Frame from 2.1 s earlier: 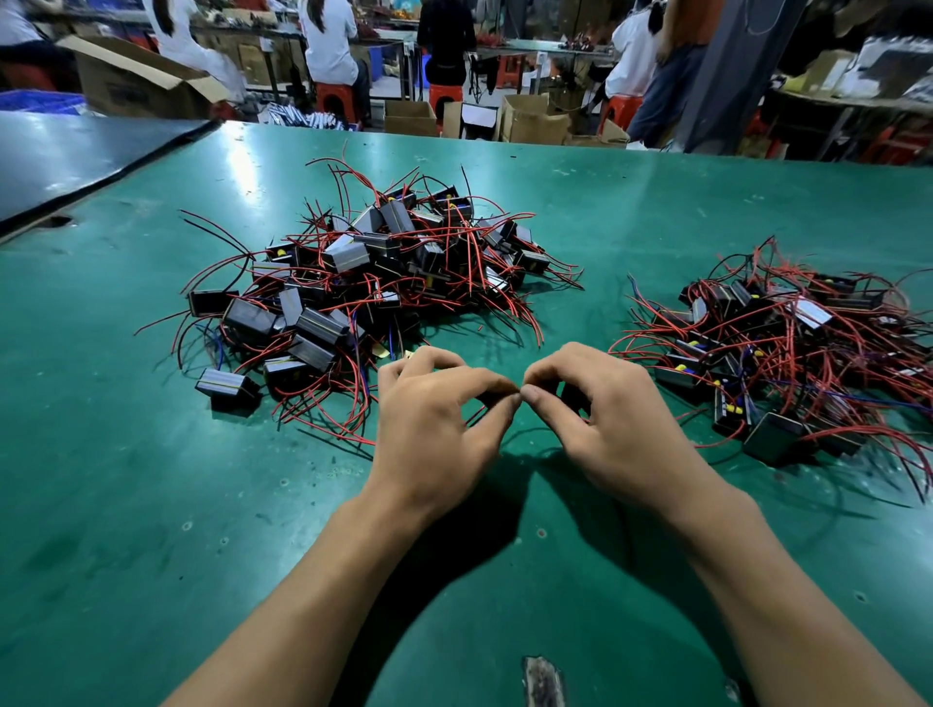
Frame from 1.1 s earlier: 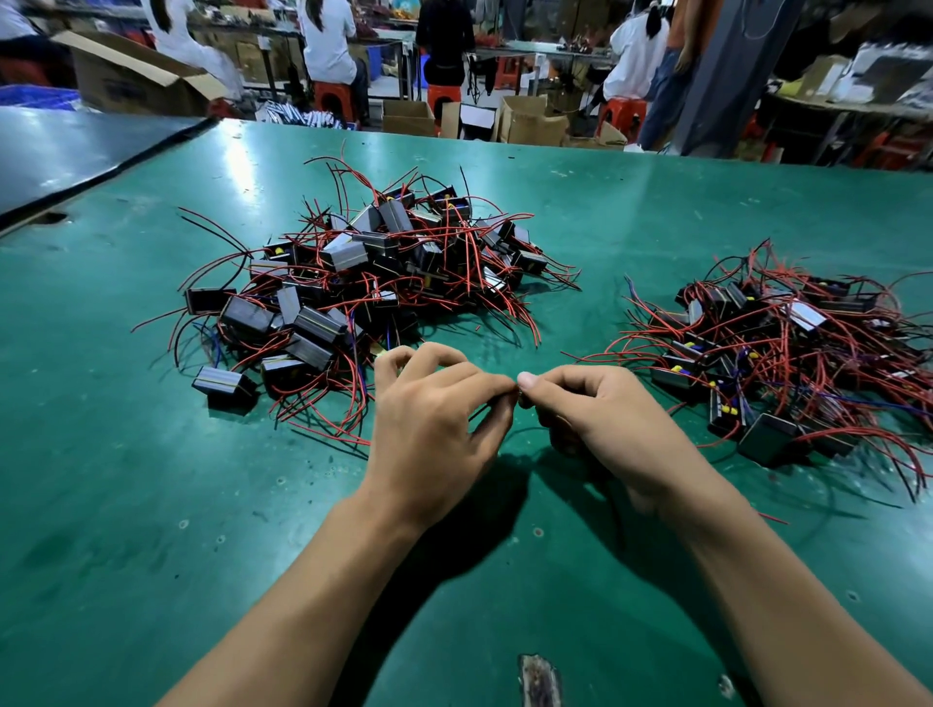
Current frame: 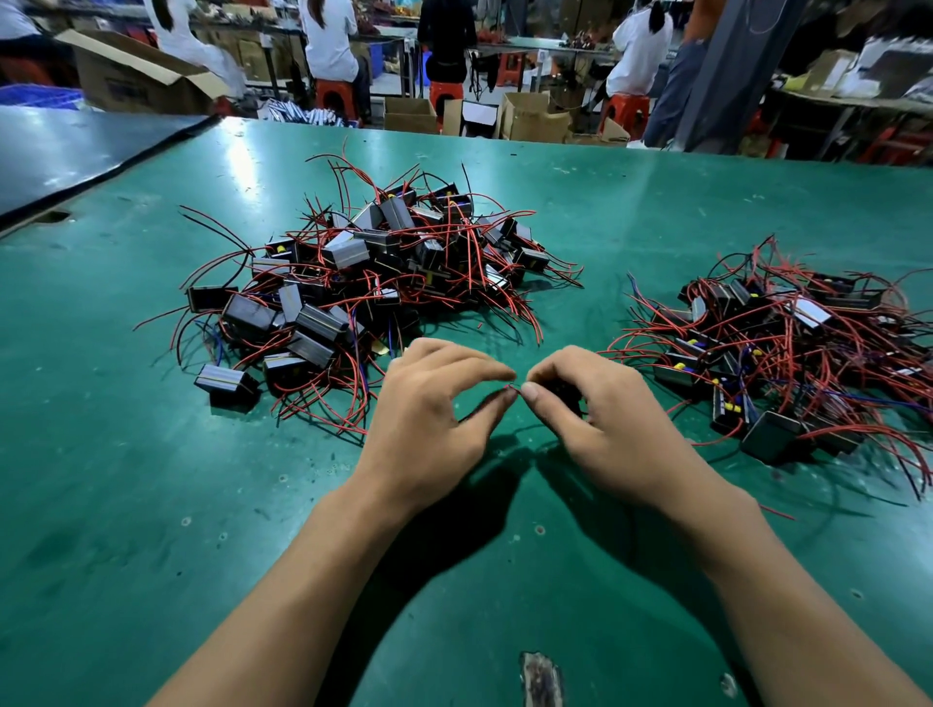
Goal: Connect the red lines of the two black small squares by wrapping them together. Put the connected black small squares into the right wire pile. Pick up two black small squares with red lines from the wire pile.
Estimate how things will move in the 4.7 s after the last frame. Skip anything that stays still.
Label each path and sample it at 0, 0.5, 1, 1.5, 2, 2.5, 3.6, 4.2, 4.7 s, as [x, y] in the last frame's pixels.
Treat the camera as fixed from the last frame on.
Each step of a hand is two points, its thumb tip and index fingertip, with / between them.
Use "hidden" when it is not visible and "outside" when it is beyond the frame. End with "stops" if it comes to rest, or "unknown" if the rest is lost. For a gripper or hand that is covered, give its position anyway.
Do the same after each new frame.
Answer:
small black box with red wires: hidden hidden hidden [476, 421] [643, 347] [648, 340] stops
small black box with red wires: hidden hidden hidden [611, 471] [636, 382] [634, 360] stops
small black box with red wires: [350, 254] [350, 254] [350, 254] [350, 254] [350, 254] [350, 254] [350, 254] [390, 236] [427, 317]
left hand: [505, 383]/[504, 369] [452, 372]/[462, 371] [454, 370]/[466, 369] [446, 341]/[463, 343] [442, 343]/[454, 337] [467, 376]/[479, 370] [423, 366]/[435, 367] [424, 366]/[439, 365] [439, 323]/[455, 319]
right hand: [525, 385]/[532, 390] [514, 417]/[510, 397] [522, 439]/[517, 428] [556, 373]/[541, 369] [720, 309]/[721, 304] [679, 322]/[764, 275] [397, 301]/[393, 280] [364, 239]/[375, 214] [445, 312]/[441, 294]

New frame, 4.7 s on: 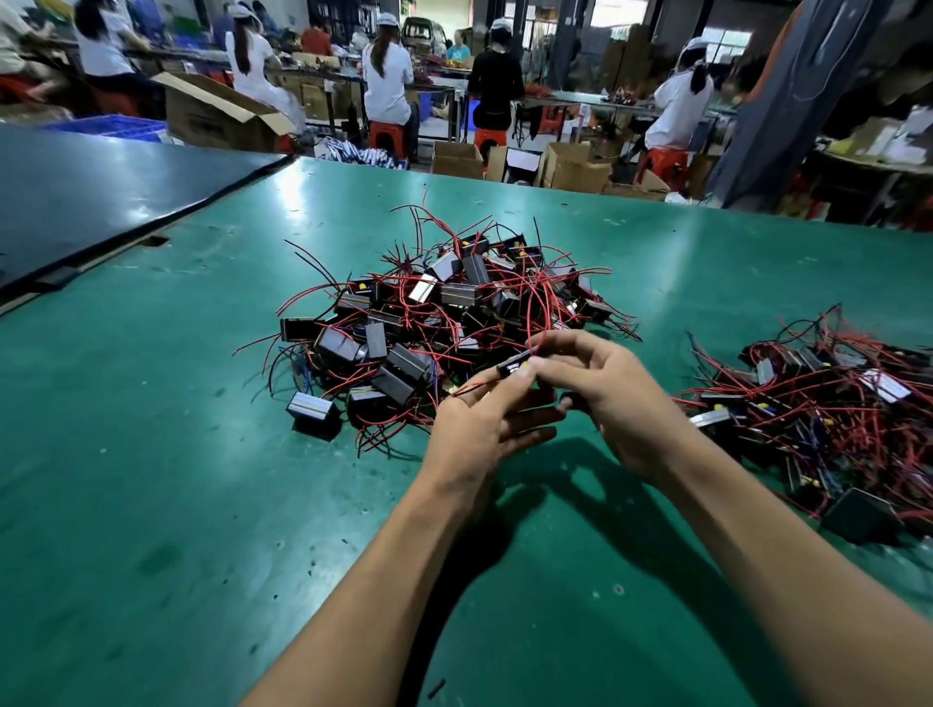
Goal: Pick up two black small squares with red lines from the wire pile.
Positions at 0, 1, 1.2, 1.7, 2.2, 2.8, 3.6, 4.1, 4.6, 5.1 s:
small black box with red wires: [515, 366] [465, 366] [473, 376] [482, 383] [486, 385] [548, 428] [571, 425] [555, 428] [545, 421] [522, 389]
small black box with red wires: [459, 294] [457, 292] [461, 295] [533, 248] [559, 382] [597, 513] stops
left hand: [527, 373]/[539, 369] [454, 358]/[467, 371] [466, 368]/[481, 380] [475, 374]/[490, 388] [479, 376]/[492, 391] [534, 397]/[559, 402] [551, 415]/[565, 406] [550, 424]/[553, 409] [542, 422]/[543, 402] [520, 382]/[503, 374]
right hand: [531, 362]/[528, 345] [447, 300]/[470, 291] [457, 287]/[472, 282] [533, 256]/[540, 233] [554, 385]/[587, 402] [574, 411]/[580, 411] [586, 419]/[595, 408] [578, 430]/[587, 422] [559, 422]/[561, 419] [611, 414]/[610, 403]

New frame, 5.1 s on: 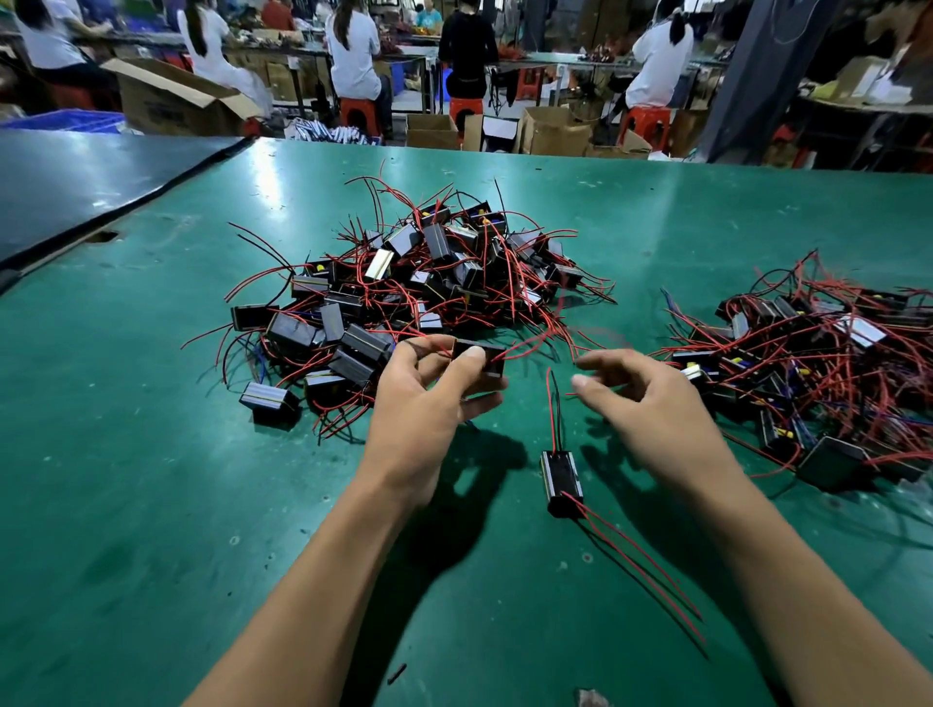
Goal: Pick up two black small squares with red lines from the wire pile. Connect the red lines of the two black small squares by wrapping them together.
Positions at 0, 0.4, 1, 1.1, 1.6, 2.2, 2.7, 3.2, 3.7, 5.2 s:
small black box with red wires: [478, 361] [484, 384] [488, 426] [489, 434] [492, 469] hidden hidden [488, 469] hidden [505, 478]
small black box with red wires: [561, 483] [561, 483] [625, 523] [624, 524] [625, 522] [624, 523] [622, 523] [622, 523] [627, 525] [637, 528]
left hand: [475, 355]/[458, 347] [489, 376]/[497, 364] [513, 448]/[532, 425] [538, 447]/[543, 426] [525, 427]/[534, 422] [551, 435]/[552, 429] [516, 395]/[522, 392] [527, 405]/[520, 394] [537, 406]/[523, 392] [541, 412]/[540, 416]
right hand: [575, 380]/[574, 369] [546, 418]/[547, 405] [568, 431]/[575, 420] [560, 418]/[568, 414] [587, 405]/[576, 390] [567, 412]/[563, 410] [545, 419]/[540, 407] [538, 427]/[533, 421] [542, 409]/[537, 397] [540, 393]/[549, 420]

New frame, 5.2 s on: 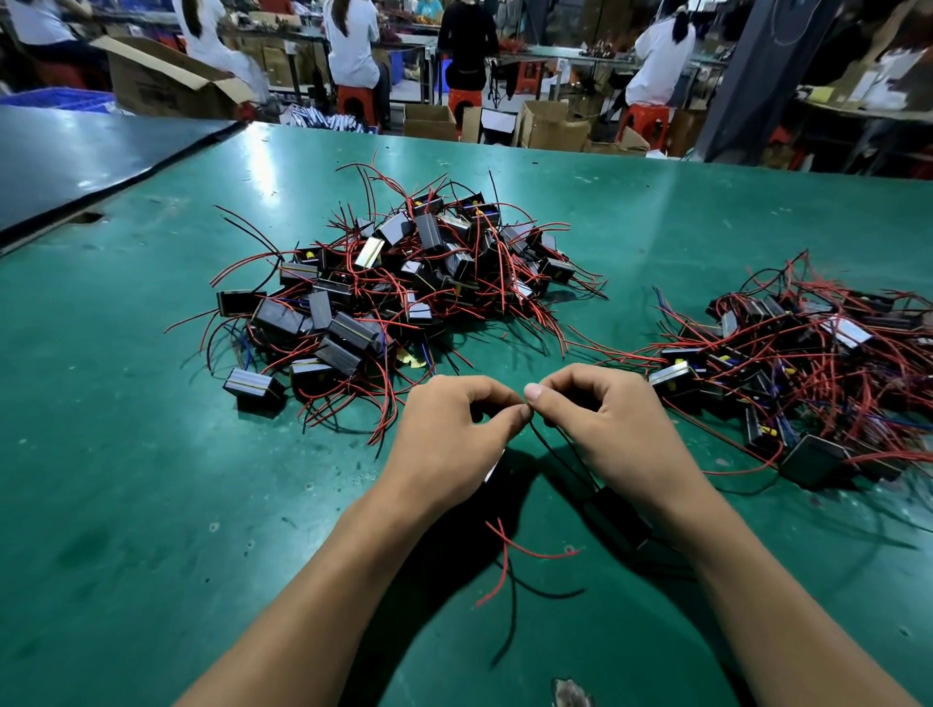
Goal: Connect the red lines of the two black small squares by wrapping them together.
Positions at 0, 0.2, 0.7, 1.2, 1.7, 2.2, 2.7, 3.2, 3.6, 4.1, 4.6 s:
small black box with red wires: [620, 520] [619, 518] [622, 528] [621, 527] [616, 525] [601, 517] [603, 519] [608, 519] [608, 522] stops
left hand: [528, 404]/[527, 408] [527, 405]/[527, 407] [528, 411]/[531, 405] [525, 406]/[525, 407] [531, 408]/[532, 403] [515, 401]/[516, 406] [518, 406]/[522, 404] [516, 406]/[517, 403] [489, 395]/[494, 387] [511, 414]/[514, 402] [507, 408]/[517, 403]
right hand: [528, 385]/[536, 412] [527, 386]/[531, 410] [529, 397]/[536, 420] [536, 411]/[530, 395] [533, 398]/[544, 424] [527, 419]/[523, 411] [528, 403]/[536, 416] [535, 383]/[537, 399] [525, 422]/[519, 398] [534, 399]/[523, 392] [524, 431]/[511, 404]

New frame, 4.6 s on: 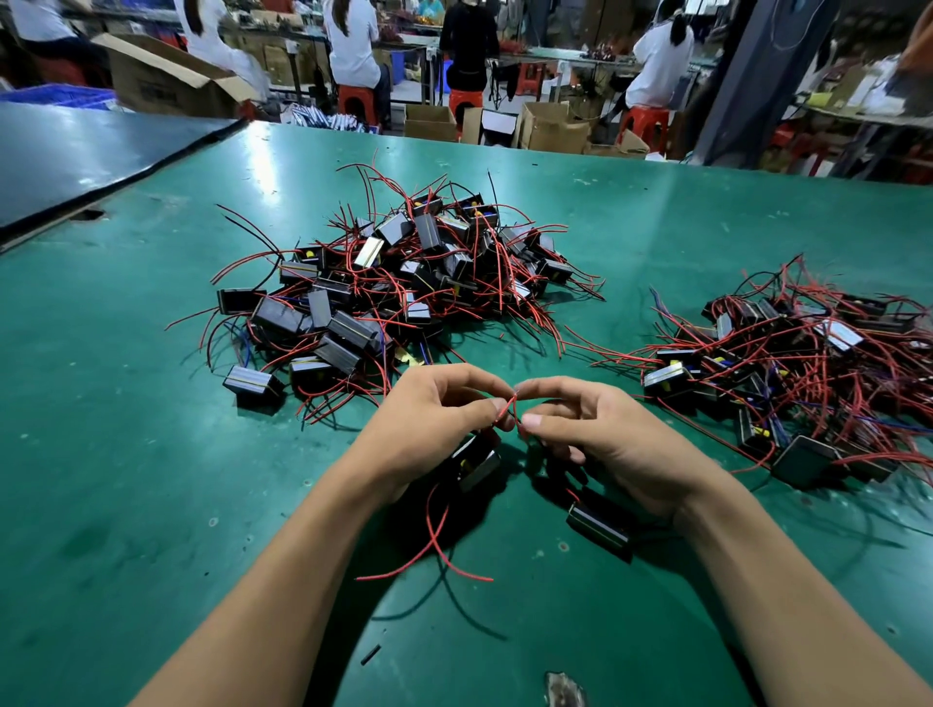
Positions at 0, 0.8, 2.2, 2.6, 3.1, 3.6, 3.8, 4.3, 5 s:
small black box with red wires: [475, 461] [487, 456] [474, 459] [476, 459] [470, 462] [467, 468] [470, 471] [468, 465] [498, 446]
small black box with red wires: [601, 525] [599, 525] [607, 534] [609, 538] [608, 534] [615, 544] [621, 550] [611, 539] [616, 530]
left hand: [503, 406]/[513, 402] [507, 400]/[509, 396] [519, 399]/[515, 416] [518, 403]/[517, 416] [508, 401]/[508, 416] [513, 409]/[513, 425] [518, 414]/[517, 426] [512, 402]/[515, 420] [515, 397]/[520, 401]
right hand: [520, 429]/[507, 402] [526, 415]/[518, 408] [520, 405]/[502, 375] [523, 395]/[527, 408] [522, 407]/[520, 406] [522, 406]/[527, 410] [524, 403]/[533, 426] [521, 409]/[521, 398] [549, 388]/[551, 394]

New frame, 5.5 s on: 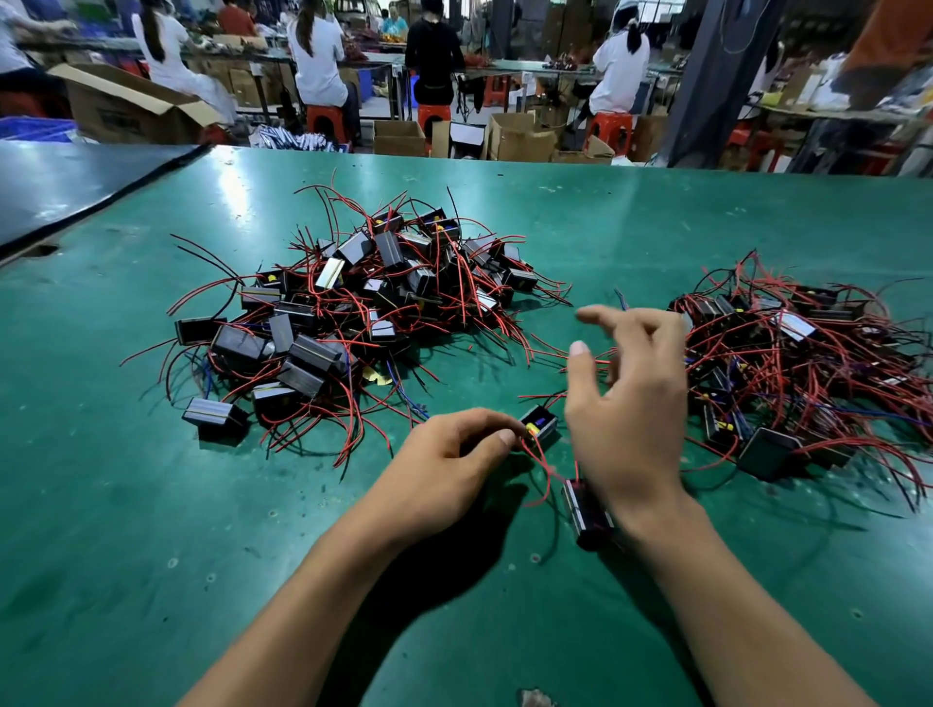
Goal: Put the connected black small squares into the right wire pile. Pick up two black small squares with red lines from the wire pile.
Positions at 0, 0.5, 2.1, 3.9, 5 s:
small black box with red wires: [538, 427] [545, 419] [601, 378] stops
small black box with red wires: [300, 380] [300, 380] [300, 380] [443, 412] [467, 448]
small black box with red wires: hidden hidden hidden [356, 222] [554, 454]
left hand: [504, 435]/[525, 435] [462, 413]/[473, 411] [422, 379]/[434, 377] [437, 406]/[450, 413] [469, 422]/[469, 418]
right hand: [577, 345]/[579, 318] [522, 412]/[527, 411] [363, 272]/[366, 261] [348, 223]/[350, 221] [535, 429]/[536, 434]

